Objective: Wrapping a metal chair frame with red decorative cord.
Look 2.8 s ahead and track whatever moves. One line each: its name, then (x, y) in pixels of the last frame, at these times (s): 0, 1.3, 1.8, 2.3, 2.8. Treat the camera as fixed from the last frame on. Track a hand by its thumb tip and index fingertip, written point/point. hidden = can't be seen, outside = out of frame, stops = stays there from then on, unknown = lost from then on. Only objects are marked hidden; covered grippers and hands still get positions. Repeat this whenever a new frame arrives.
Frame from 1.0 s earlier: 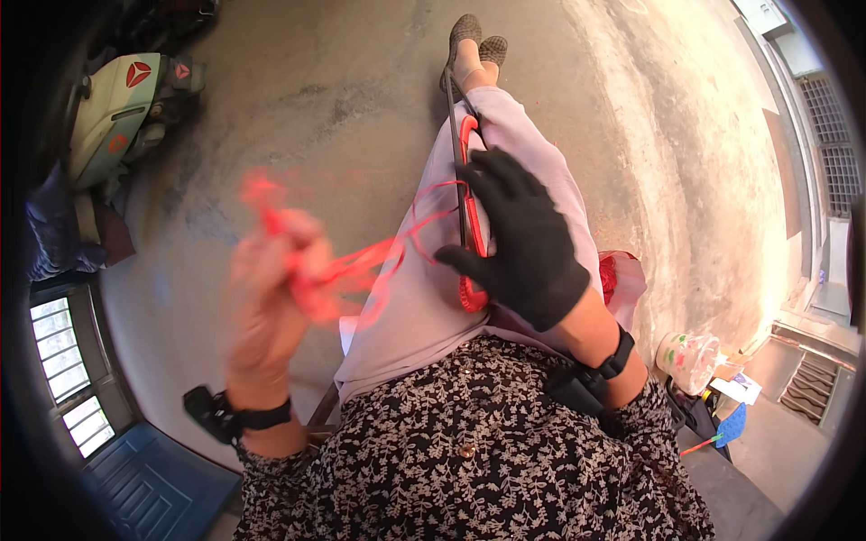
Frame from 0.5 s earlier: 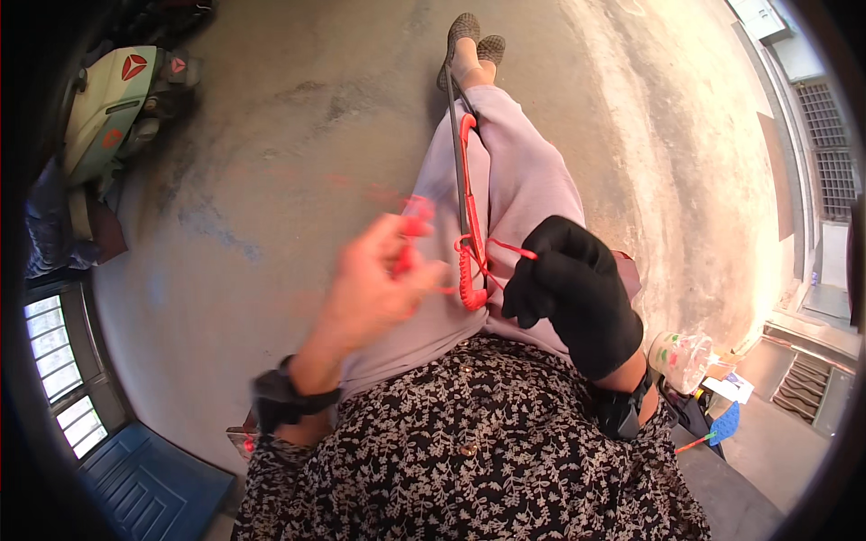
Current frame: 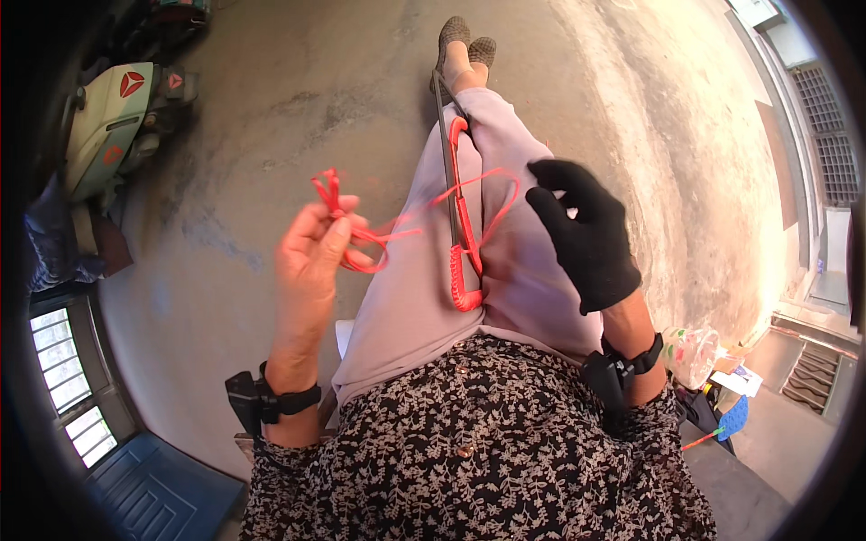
bundle of red decorative cord: (346, 227) (512, 265) (527, 258) (448, 237) (243, 275)
left hand: (363, 227)/(366, 210) (294, 240)/(373, 216) (328, 303)/(346, 308) (449, 246)/(452, 240) (180, 242)/(208, 213)
right hand: (528, 198)/(526, 181) (517, 255)/(511, 268) (521, 235)/(513, 241) (472, 237)/(468, 229) (435, 234)/(427, 221)

